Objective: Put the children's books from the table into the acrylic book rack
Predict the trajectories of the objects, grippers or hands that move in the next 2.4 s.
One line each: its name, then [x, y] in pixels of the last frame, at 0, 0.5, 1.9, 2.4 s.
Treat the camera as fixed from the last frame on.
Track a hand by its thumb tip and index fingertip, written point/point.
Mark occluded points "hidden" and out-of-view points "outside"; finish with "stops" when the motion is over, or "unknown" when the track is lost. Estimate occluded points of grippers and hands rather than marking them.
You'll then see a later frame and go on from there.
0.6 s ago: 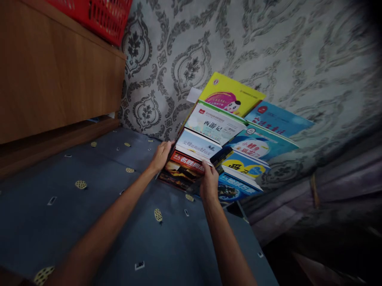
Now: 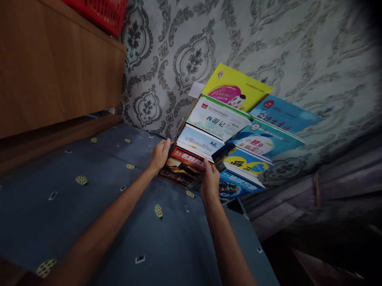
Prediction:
left hand: [168, 138]/[176, 144] [165, 139]/[175, 144] [175, 140]/[178, 135] [180, 143]/[180, 137]
right hand: [205, 158]/[201, 157] [210, 157]/[203, 155] [218, 148]/[213, 143] [218, 146]/[212, 141]

